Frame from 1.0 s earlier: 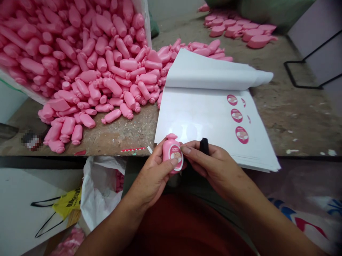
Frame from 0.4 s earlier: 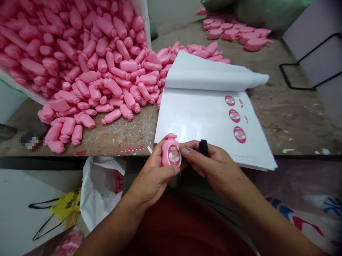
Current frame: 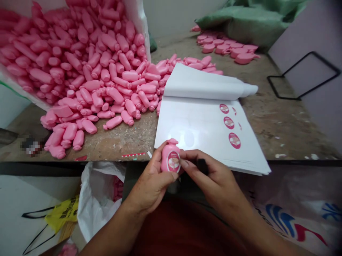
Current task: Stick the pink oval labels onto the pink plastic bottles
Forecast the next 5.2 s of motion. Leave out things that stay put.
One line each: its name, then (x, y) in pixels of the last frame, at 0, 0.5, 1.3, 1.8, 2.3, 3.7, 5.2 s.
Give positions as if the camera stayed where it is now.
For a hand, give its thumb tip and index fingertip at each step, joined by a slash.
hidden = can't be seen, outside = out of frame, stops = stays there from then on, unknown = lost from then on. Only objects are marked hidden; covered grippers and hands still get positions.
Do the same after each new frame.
pink plastic bottle: (170, 159) (174, 161) (175, 167) (169, 160) (166, 161) (172, 163) (176, 165)
pink oval label: (174, 162) (179, 167) (175, 168) (170, 161) (167, 160) (175, 160) (180, 161)
small black hand tool: (202, 165) (197, 165) (203, 151) (190, 168) (179, 178) (193, 168) (204, 173)
left hand: (183, 175)/(175, 142) (187, 179)/(178, 145) (171, 156)/(180, 149) (161, 150)/(168, 141) (160, 150)/(166, 140) (165, 150)/(174, 146) (172, 153)/(181, 149)
right hand: (181, 161)/(174, 158) (177, 163)/(183, 147) (182, 148)/(181, 150) (194, 171)/(182, 164) (186, 175)/(177, 173) (180, 165)/(179, 170) (192, 168)/(182, 168)

